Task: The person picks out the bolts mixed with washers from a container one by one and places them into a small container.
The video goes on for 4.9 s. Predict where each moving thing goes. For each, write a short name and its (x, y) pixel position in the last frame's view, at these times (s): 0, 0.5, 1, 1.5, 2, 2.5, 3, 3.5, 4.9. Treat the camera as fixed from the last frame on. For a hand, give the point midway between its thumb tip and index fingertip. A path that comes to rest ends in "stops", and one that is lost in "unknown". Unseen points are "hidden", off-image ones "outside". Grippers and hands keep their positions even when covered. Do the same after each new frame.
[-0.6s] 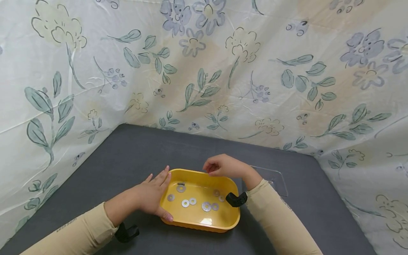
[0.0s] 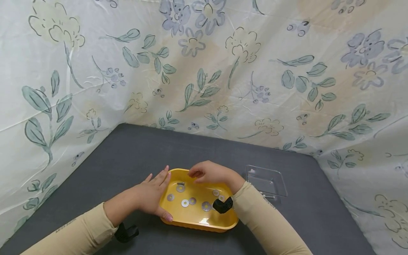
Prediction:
small metal bolt: (180, 184) (180, 184) (180, 187) (181, 191) (182, 192) (183, 192) (187, 188) (200, 178) (250, 166)
right hand: (192, 180) (186, 186) (181, 191) (183, 195) (183, 195) (185, 196) (188, 191) (200, 180) (252, 169)

